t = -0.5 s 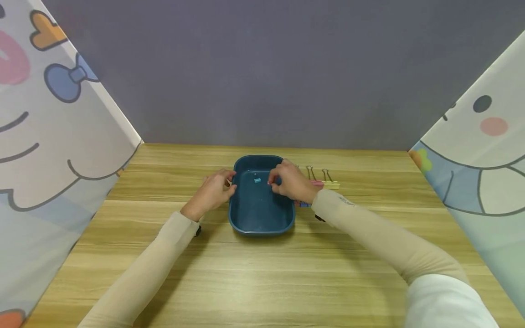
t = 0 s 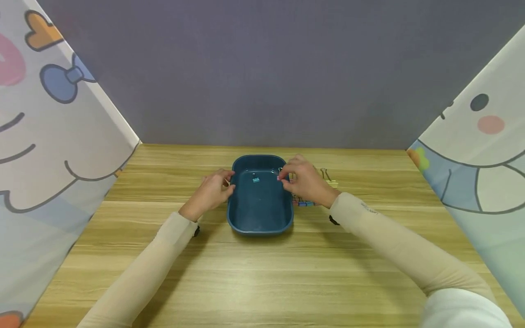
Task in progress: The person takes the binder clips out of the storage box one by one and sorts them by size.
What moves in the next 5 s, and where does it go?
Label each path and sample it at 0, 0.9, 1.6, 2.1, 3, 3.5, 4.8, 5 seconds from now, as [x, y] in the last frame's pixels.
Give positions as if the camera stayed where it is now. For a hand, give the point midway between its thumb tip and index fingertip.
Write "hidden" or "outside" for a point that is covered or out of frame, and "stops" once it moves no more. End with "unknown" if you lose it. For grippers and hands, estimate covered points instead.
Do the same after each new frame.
small pink binder clip: [280, 179] [326, 200] stops
right hand: [281, 183] [328, 204] [330, 205] [327, 202] [294, 193] [272, 186] [251, 179] [253, 180]

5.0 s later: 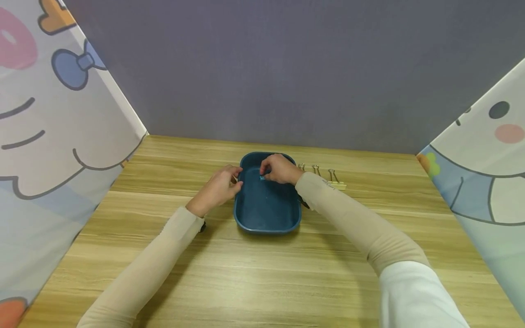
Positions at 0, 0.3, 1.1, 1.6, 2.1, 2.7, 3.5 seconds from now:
small light blue binder clip: [262, 178] [263, 178] [263, 181] [266, 181] [276, 179] [295, 181] [319, 217]
right hand: [261, 178] [263, 180] [264, 183] [266, 184] [277, 181] [298, 185] [322, 219]

